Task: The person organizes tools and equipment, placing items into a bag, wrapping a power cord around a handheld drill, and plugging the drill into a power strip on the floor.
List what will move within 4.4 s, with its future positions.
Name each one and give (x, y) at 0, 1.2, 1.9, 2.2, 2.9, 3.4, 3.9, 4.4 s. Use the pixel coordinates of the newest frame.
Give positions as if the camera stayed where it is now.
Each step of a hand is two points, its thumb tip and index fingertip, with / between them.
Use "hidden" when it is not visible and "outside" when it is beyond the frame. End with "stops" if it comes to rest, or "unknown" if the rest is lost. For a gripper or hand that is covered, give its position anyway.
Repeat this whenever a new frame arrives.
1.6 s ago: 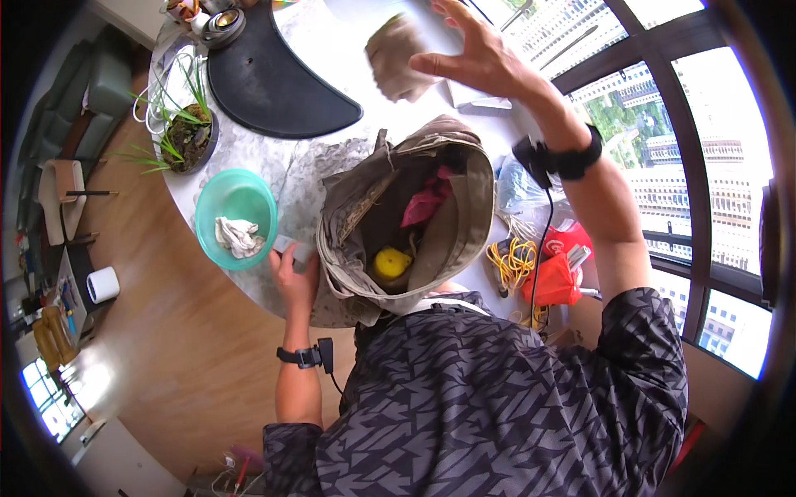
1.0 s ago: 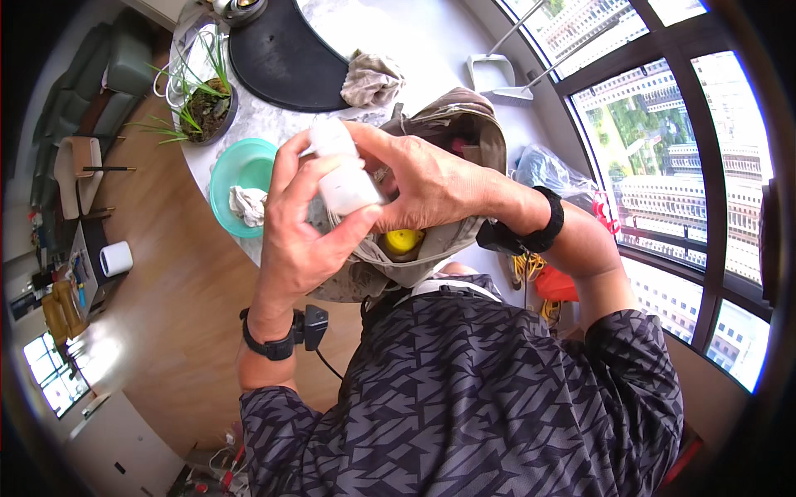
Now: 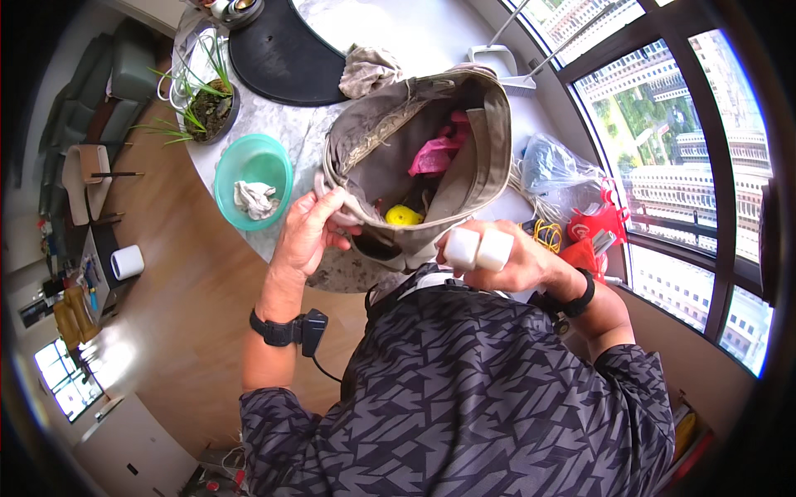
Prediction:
pair of small white boxes: (478, 248) (375, 247) (394, 220) (371, 234) (377, 244) (373, 249) (370, 255) hidden
left hand: (340, 195)/(350, 200) (343, 237)/(376, 227) (377, 235)/(371, 258) (369, 244)/(373, 261) (367, 257)/(372, 271) (368, 256)/(373, 269) (359, 258)/(361, 271) (299, 254)/(304, 266)
right hand: (466, 279)/(446, 247) (371, 276)/(367, 222) (394, 236)/(395, 203) (379, 250)/(378, 219) (385, 262)/(386, 250) (395, 266)/(377, 250) (427, 237)/(422, 207) (497, 106)/(485, 96)

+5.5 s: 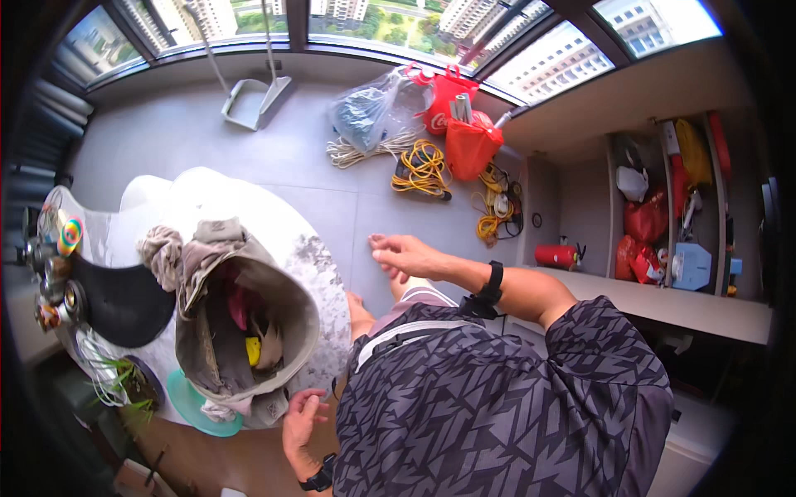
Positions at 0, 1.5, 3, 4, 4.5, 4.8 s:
power drill with yellow cord: (420, 170) (420, 170) (421, 191) (511, 119) (510, 112) (496, 120)
left hand: (315, 398)/(319, 394) (385, 251)/(368, 242) (385, 247)/(371, 236) (453, 131)/(463, 133) (467, 125)/(458, 114) (466, 122)/(452, 111)
right hand: (373, 254)/(374, 249) (445, 176)/(447, 176) (428, 199)/(422, 191) (550, 139)/(565, 106) (578, 125)/(562, 97) (573, 121)/(562, 94)

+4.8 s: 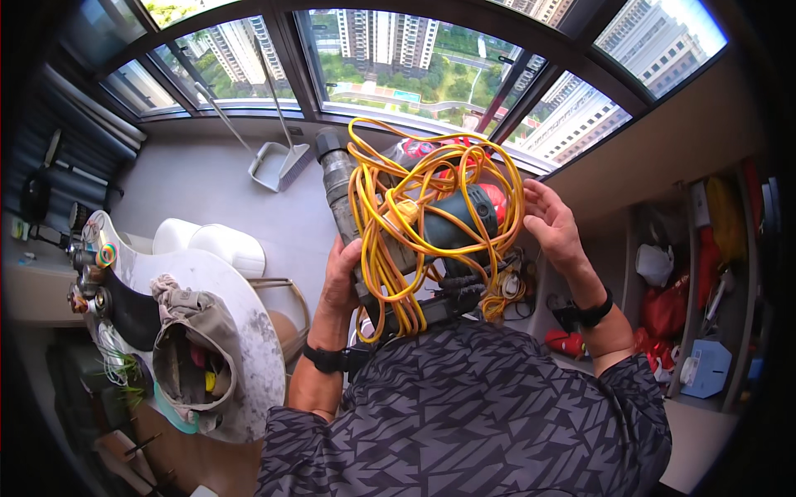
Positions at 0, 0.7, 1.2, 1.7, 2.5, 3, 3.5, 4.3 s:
power drill with yellow cord: (417, 230) (412, 247) (409, 244) (410, 245) (403, 228) (371, 225) (331, 241) (328, 280)
left hand: (361, 241)/(370, 221) (366, 258)/(368, 243) (363, 261)/(361, 242) (369, 270)/(361, 239) (368, 261)/(361, 229) (350, 286)/(343, 238) (314, 286)/(309, 246) (297, 292)/(301, 282)
right hand: (525, 222)/(520, 185) (470, 216)/(467, 202) (478, 220)/(476, 208) (486, 202)/(480, 204) (473, 224)/(448, 211) (441, 249)/(434, 216) (402, 231)/(396, 220) (363, 229)/(358, 246)

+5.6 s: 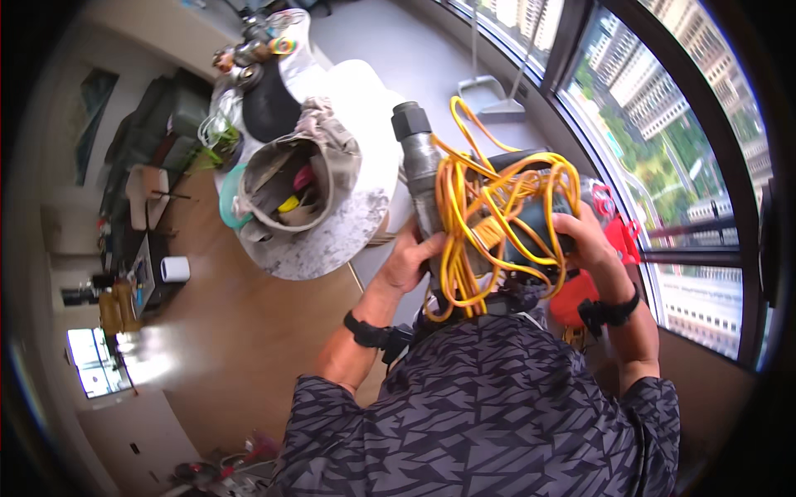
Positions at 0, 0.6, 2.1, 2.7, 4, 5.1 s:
khaki canvas tool bag: (295, 181) (295, 181) (277, 219) (277, 211) (264, 174) (264, 174)
power drill with yellow cord: (488, 221) (455, 203) (237, 188) (237, 189) (272, 177) (291, 161)
left hand: (442, 235)/(445, 207) (417, 251)/(430, 216) (282, 246)/(278, 239) (279, 242)/(276, 238) (261, 200)/(239, 164) (279, 243)/(277, 224)
right hand: (549, 220)/(537, 203) (534, 247)/(524, 154) (241, 191)/(239, 175) (240, 200)/(239, 183) (281, 200)/(268, 176) (311, 174)/(300, 132)

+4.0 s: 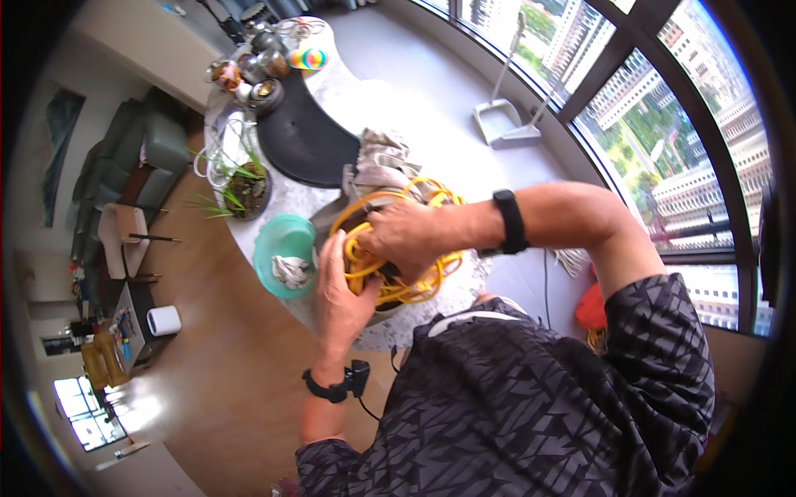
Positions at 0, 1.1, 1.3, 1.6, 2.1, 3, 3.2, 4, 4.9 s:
power drill with yellow cord: (392, 248) (471, 247) (488, 234) (536, 218) (500, 231) (472, 281) (471, 301) (477, 296) (470, 256)
left hand: (377, 279)/(342, 232) (393, 323)/(384, 300) (454, 319)/(454, 279) (474, 233)/(497, 213) (421, 210)/(453, 204) (391, 277)/(413, 255) (378, 270)/(405, 251) (400, 282)/(415, 257) (394, 257)/(418, 227)
right hand: (407, 278)/(377, 245) (518, 270)/(493, 214) (542, 254)/(522, 182) (590, 217)/(583, 163) (562, 235)/(555, 204) (542, 202)/(538, 202) (548, 201)/(536, 204) (494, 206)/(493, 224) (582, 202)/(573, 194)

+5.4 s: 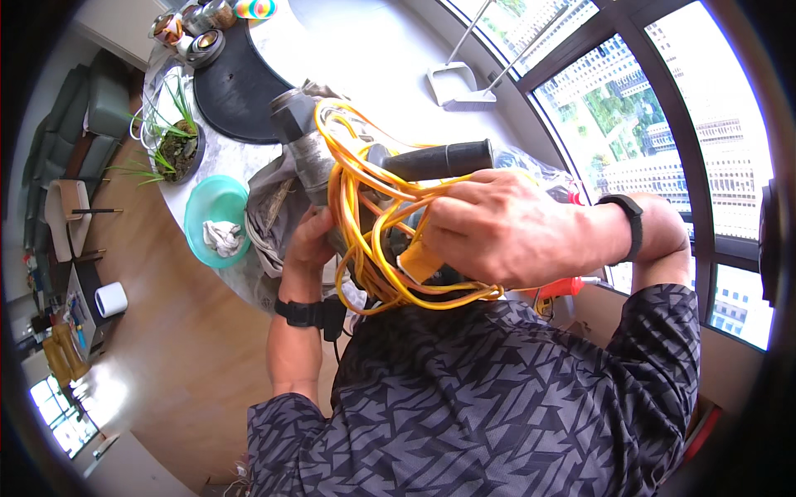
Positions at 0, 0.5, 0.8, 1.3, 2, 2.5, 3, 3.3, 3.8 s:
power drill with yellow cord: (388, 211) (395, 209) (403, 215) (409, 223) (394, 239) (344, 316) (268, 388) (249, 407) (225, 415)
left hand: (321, 213)/(350, 180) (321, 214)/(349, 183) (316, 222)/(343, 188) (317, 234)/(342, 194) (314, 272)/(328, 228) (304, 353)/(301, 300) (254, 423)/(248, 400) (248, 443)/(239, 425) (233, 441)/(231, 433)
right hand: (459, 259)/(447, 238) (484, 237)/(479, 223) (510, 131)/(500, 128) (444, 147)/(435, 149) (499, 175)/(477, 164) (425, 301)/(386, 250) (267, 375)/(242, 368) (288, 416)/(272, 424) (211, 387)/(207, 392)

